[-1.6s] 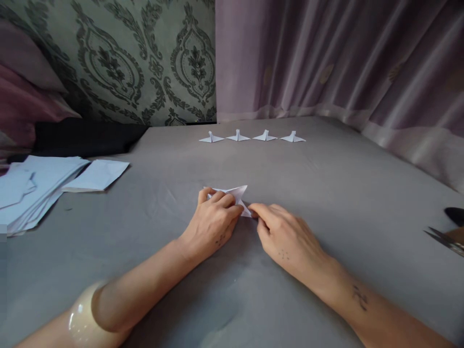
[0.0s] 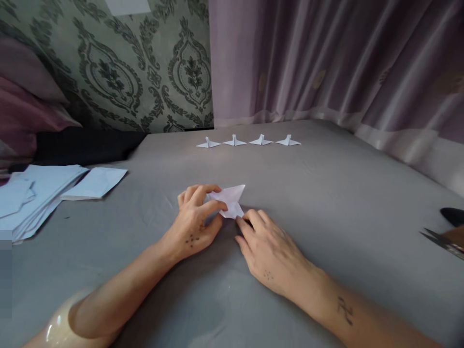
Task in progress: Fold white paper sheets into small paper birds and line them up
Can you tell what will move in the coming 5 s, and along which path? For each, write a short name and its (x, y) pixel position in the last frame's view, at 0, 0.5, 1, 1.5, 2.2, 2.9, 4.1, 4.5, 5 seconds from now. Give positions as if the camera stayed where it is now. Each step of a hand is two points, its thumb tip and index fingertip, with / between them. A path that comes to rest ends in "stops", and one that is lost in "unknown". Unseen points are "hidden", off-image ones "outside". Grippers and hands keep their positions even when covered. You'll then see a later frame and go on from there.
left hand: (215, 213)/(226, 213) (215, 214)/(225, 216) (206, 206)/(211, 192) (215, 213)/(225, 210) (224, 225)/(233, 223) (224, 225)/(235, 222) (222, 229)/(247, 226) (224, 231)/(249, 228) (214, 199)/(215, 197)
right hand: (240, 236)/(235, 228) (243, 236)/(236, 230) (241, 236)/(234, 224) (238, 234)/(234, 223) (254, 227)/(242, 230) (246, 214)/(244, 207) (254, 218)/(247, 210) (254, 217)/(247, 210) (248, 205)/(247, 209)

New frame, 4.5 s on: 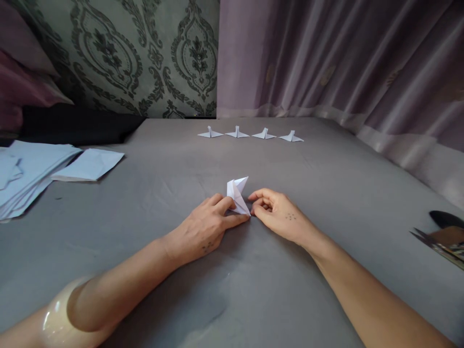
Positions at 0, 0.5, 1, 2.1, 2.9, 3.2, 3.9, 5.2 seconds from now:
partly folded white paper bird: (237, 195) (238, 185) (237, 185) (233, 178) (238, 186) (238, 190) (237, 203) (241, 211)
left hand: (225, 220)/(250, 219) (217, 188)/(218, 187) (222, 186)/(226, 172) (221, 187)/(220, 179) (230, 194)/(233, 189) (232, 197)/(236, 192) (234, 201)/(239, 201) (245, 207)/(240, 203)
right hand: (255, 209)/(248, 202) (252, 195)/(250, 200) (260, 192)/(255, 197) (253, 198)/(248, 193) (253, 196)/(249, 188) (251, 196)/(243, 193) (246, 203)/(238, 198) (247, 205)/(247, 210)

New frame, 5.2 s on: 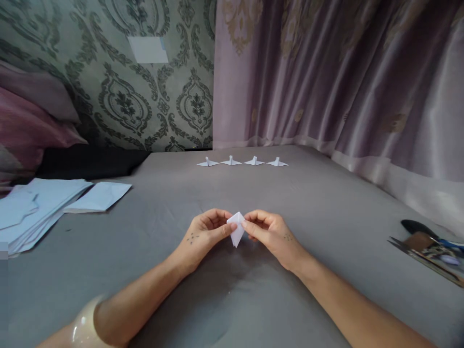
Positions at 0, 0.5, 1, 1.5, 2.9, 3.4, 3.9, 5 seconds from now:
partly folded white paper bird: (236, 228) (235, 233) (238, 220) (234, 214) (232, 141) (231, 145) (235, 146) (237, 147)
left hand: (239, 224)/(236, 221) (239, 222)/(236, 226) (238, 226)/(231, 217) (236, 219)/(237, 221) (232, 149)/(231, 146) (232, 151)/(231, 150) (235, 154)/(233, 151) (240, 152)/(234, 151)
right hand: (241, 222)/(242, 227) (240, 222)/(240, 227) (242, 219)/(242, 220) (239, 222)/(235, 223) (237, 147)/(236, 146) (239, 148)/(237, 145) (243, 147)/(238, 149) (240, 148)/(238, 152)

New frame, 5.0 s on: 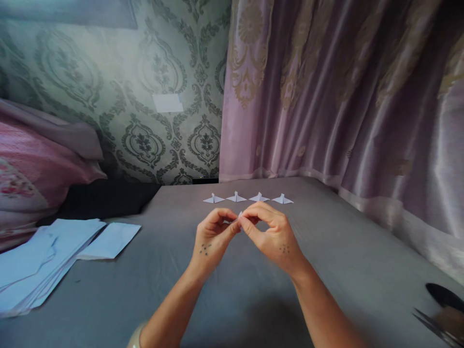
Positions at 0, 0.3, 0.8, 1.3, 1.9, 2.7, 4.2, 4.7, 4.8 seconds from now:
partly folded white paper bird: (240, 217) (241, 222) (241, 217) (243, 219) (242, 216) (243, 223) (233, 211) stops
left hand: (243, 223)/(237, 218) (243, 220)/(237, 214) (243, 219)/(239, 217) (243, 222)/(242, 223) (240, 221)/(239, 222) (246, 223)/(244, 230) (242, 217)/(243, 212) (231, 210)/(243, 213) (231, 210)/(243, 213)
right hand: (243, 220)/(241, 224) (246, 214)/(243, 216) (246, 216)/(242, 215) (251, 221)/(240, 220) (245, 221)/(243, 207) (249, 207)/(242, 218) (243, 215)/(242, 216) stops

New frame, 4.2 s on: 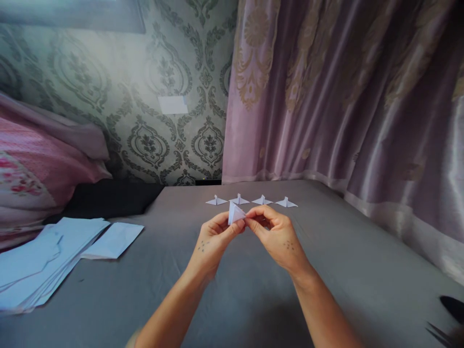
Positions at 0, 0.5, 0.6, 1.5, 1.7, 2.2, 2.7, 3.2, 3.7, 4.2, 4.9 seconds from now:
partly folded white paper bird: (236, 215) (237, 216) (238, 216) (237, 218) (239, 218) (239, 218) (243, 217) (245, 215) (240, 216) (240, 220) (240, 225)
left hand: (246, 221)/(247, 215) (235, 213)/(247, 216) (235, 213)/(246, 217) (241, 216)/(244, 214) (242, 217)/(243, 215) (239, 215)/(243, 216) (239, 216)/(242, 217) (246, 223)/(245, 220) (236, 225)/(239, 221) (231, 226)/(240, 228) (237, 231)/(249, 215)
right hand: (246, 219)/(246, 219) (247, 217)/(247, 218) (247, 217)/(247, 218) (242, 223)/(240, 214) (243, 222)/(241, 214) (244, 223)/(240, 211) (246, 219)/(250, 210) (248, 219)/(247, 216) (247, 223)/(243, 224) (251, 228)/(243, 206) (251, 229)/(242, 225)

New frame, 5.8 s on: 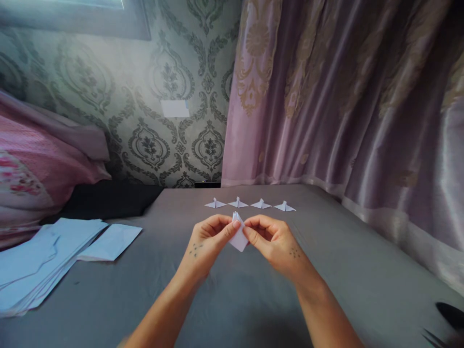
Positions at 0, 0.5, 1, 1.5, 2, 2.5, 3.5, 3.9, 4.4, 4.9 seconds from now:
partly folded white paper bird: (239, 232) (232, 240) (229, 235) (238, 226) (238, 225) (237, 226) (236, 266) (238, 281) (238, 282) (236, 286)
left hand: (241, 223)/(240, 229) (234, 222)/(225, 236) (232, 218)/(223, 233) (237, 223)/(232, 237) (231, 215)/(235, 233) (239, 225)/(235, 238) (237, 266)/(229, 281) (233, 286)/(232, 289) (231, 322)/(245, 304) (224, 331)/(240, 302)
right hand: (243, 229)/(240, 231) (240, 229)/(232, 237) (233, 233)/(234, 246) (243, 223)/(240, 238) (241, 224)/(238, 233) (243, 221)/(238, 236) (238, 265)/(240, 279) (242, 288)/(245, 290) (248, 305)/(235, 290) (244, 290)/(235, 275)

